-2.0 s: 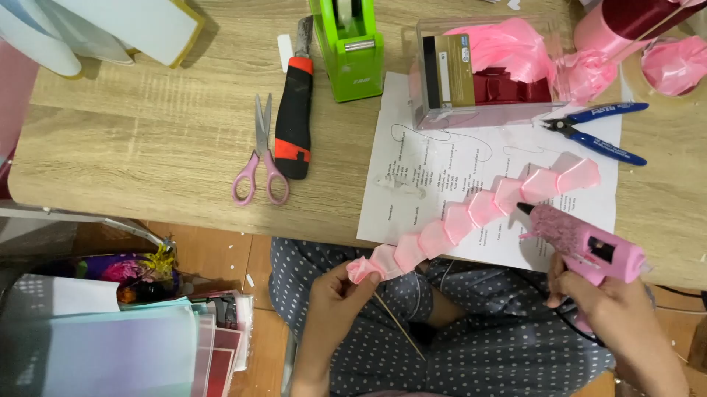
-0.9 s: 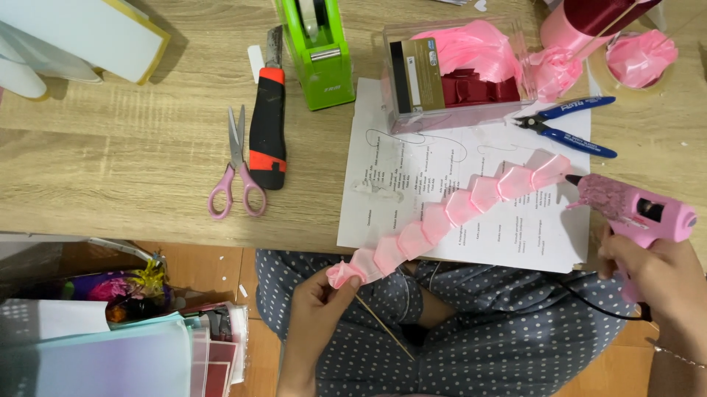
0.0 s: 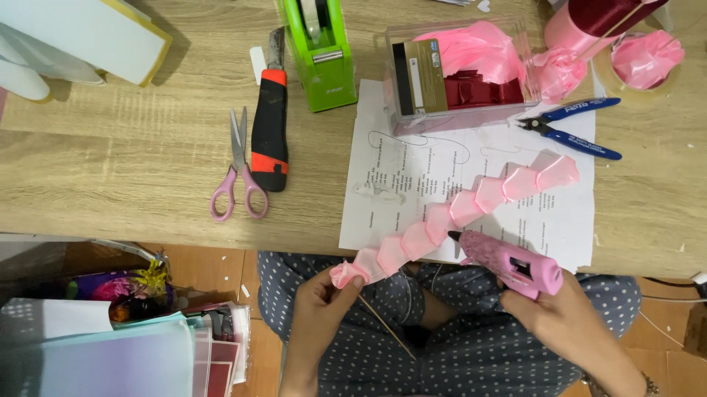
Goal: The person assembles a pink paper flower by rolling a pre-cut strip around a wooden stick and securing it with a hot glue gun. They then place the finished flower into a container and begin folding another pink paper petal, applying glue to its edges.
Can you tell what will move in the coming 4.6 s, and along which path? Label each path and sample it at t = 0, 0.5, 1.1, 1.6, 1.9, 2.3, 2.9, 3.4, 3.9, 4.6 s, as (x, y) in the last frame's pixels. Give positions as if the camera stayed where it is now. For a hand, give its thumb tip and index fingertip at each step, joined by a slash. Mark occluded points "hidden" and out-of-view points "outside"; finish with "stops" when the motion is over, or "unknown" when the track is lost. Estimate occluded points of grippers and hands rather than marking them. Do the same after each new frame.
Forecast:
pink hot glue gun: (515, 265) (541, 253) (664, 196) (669, 234) stops
pink petal-strip flower on a wooden stick: (439, 223) (439, 222) (436, 223) (437, 242) (422, 251) (425, 261) (406, 284) (404, 283) (414, 273) (413, 282)
left hand: (360, 279)/(365, 280) (359, 278)/(364, 283) (359, 278)/(367, 273) (358, 293)/(363, 300) (353, 306)/(358, 286) (357, 319)/(367, 293) (329, 305)/(353, 278) (321, 311)/(364, 276) (324, 304)/(366, 276) (340, 299)/(369, 266)
right hand: (503, 298)/(487, 253) (531, 291)/(521, 255) (668, 218)/(659, 227) (421, 369)/(428, 328) (410, 376)/(421, 350) (434, 382)/(431, 380) outside/(440, 393) outside/(433, 385) (480, 372)/(466, 370) (498, 378)/(487, 361)

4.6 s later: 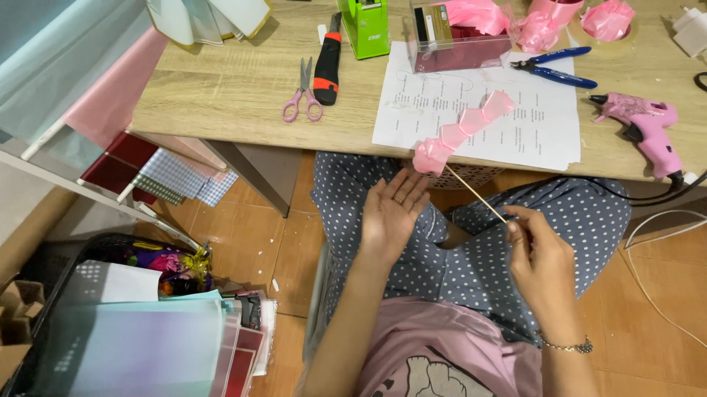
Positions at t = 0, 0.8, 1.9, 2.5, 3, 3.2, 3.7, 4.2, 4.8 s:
pink petal-strip flower on a wooden stick: (442, 148) (434, 178) (484, 192) (471, 201) (468, 199) (471, 199) (457, 207) (449, 227) (440, 254)
left hand: (383, 179)/(406, 169) (400, 180)/(426, 176) (440, 193)/(459, 182) (440, 183)/(464, 182) (434, 181)/(460, 183) (434, 183)/(460, 186) (432, 190)/(457, 190) (433, 199)/(462, 203) (444, 210)/(471, 215)
right hand: (516, 225)/(505, 212) (511, 249)/(509, 240) (611, 275)/(597, 267) (607, 277)/(582, 267) (588, 276)/(576, 264) (594, 273)/(581, 262) (583, 274)/(567, 265) (559, 278)/(545, 273) (554, 290)/(538, 282)

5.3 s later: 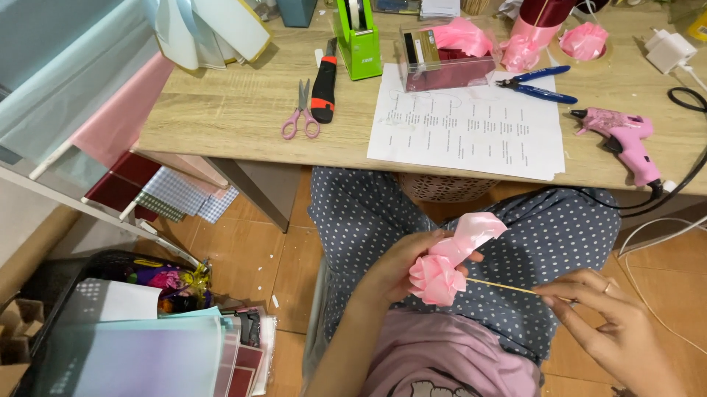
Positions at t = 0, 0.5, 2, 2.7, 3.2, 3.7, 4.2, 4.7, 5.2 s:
pink petal-strip flower on a wooden stick: (440, 275) (442, 272) (454, 281) (459, 272) (458, 275) (459, 282) (460, 272) (453, 207) (396, 193)
left hand: (446, 232)/(472, 239) (440, 229)/(464, 231) (451, 251)/(464, 260) (448, 242)/(456, 255) (452, 251)/(484, 253) (452, 264)/(487, 258) (441, 251)/(486, 240) (414, 216)/(437, 199) (421, 233)/(397, 183)
right hand: (551, 302)/(536, 295) (558, 305)/(542, 300) (571, 297)/(555, 292) (569, 296)/(554, 292) (566, 297)/(550, 292) (568, 296)/(555, 295) (567, 292)/(555, 292) (583, 191)/(569, 196) (511, 138)/(511, 149)

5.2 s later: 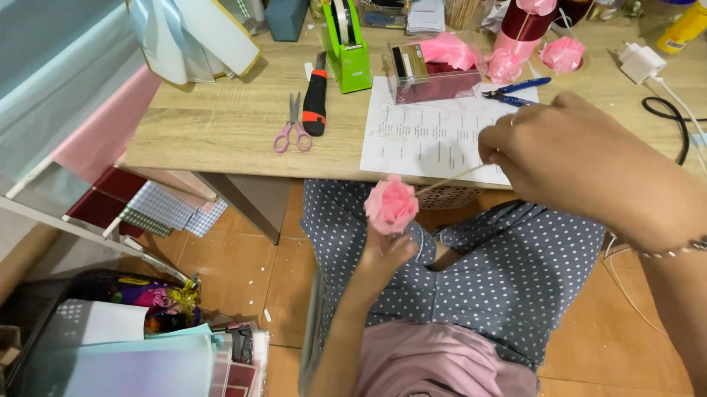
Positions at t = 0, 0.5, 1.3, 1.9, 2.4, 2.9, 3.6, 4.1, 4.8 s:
pink petal-strip flower on a wooden stick: (392, 205) (393, 240) (411, 251) (418, 253) (424, 256) (423, 257) (423, 253) (417, 250) (411, 254)
left hand: (418, 245)/(392, 195) (403, 245)/(387, 223) (438, 277)/(415, 216) (442, 286)/(393, 199) (447, 278)/(416, 232) (457, 295)/(400, 221) (454, 284)/(417, 231) (436, 264)/(417, 238) (421, 260)/(408, 238)
right hand: (503, 151)/(504, 161) (528, 212)/(510, 210) (548, 220)/(528, 222) (557, 223)/(539, 225) (564, 229)/(549, 233) (568, 230)/(551, 235) (567, 228)/(552, 232) (563, 229)/(546, 232) (559, 239)/(542, 243)

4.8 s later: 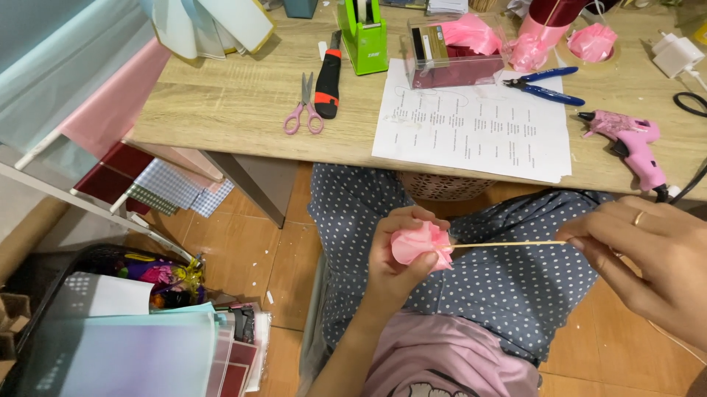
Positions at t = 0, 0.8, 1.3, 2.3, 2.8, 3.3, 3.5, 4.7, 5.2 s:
pink petal-strip flower on a wooden stick: (423, 246) (424, 247) (423, 246) (493, 284) (491, 293) (495, 307) (494, 305) (486, 302) (488, 297)
left hand: (433, 253)/(421, 229) (426, 246)/(421, 232) (428, 244)/(425, 218) (503, 330)/(498, 238) (510, 329)/(506, 258) (511, 329)/(513, 273) (520, 340)/(498, 273) (508, 338)/(505, 275) (508, 338)/(505, 265)
right hand: (582, 238)/(562, 241) (578, 235)/(555, 233) (575, 237)/(553, 235) (490, 269)/(480, 270) (488, 304)/(480, 304) (508, 318)/(500, 319) (511, 319)/(502, 321) (513, 317)/(506, 320) (490, 289)/(483, 293)

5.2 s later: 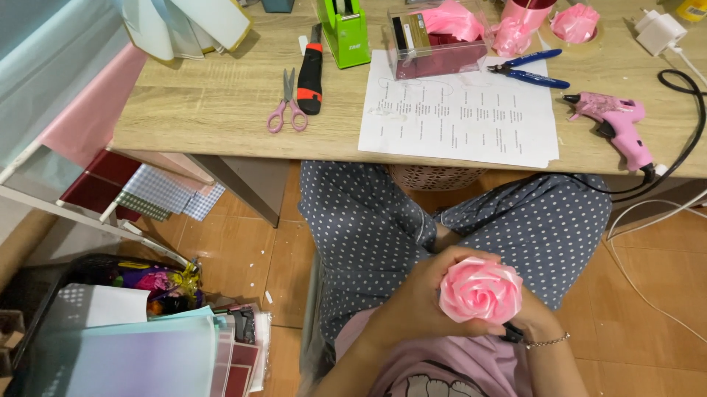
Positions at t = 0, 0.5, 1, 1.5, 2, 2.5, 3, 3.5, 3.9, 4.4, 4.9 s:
pink petal-strip flower on a wooden stick: (481, 291) (464, 275) (422, 242) (443, 249) (455, 252) (455, 253) (458, 256) (464, 261) (454, 258) (453, 259) (464, 265)
left hand: (498, 336)/(494, 261) (490, 303)/(477, 229) (433, 241)/(431, 213) (437, 229)/(457, 225) (451, 235)/(466, 227) (452, 234)/(466, 226) (455, 238)/(469, 230) (469, 249)/(478, 232) (454, 243)/(462, 230) (440, 232)/(457, 217) (470, 270)/(481, 242)
right hand: (483, 281)/(477, 286) (496, 277)/(485, 286) (563, 350)/(533, 299) (493, 293)/(483, 263) (484, 275)/(478, 270) (482, 275)/(476, 269) (483, 278)/(492, 286) (494, 276)/(513, 297) (477, 278)/(472, 274) (481, 277)/(473, 274) (500, 270)/(498, 266)

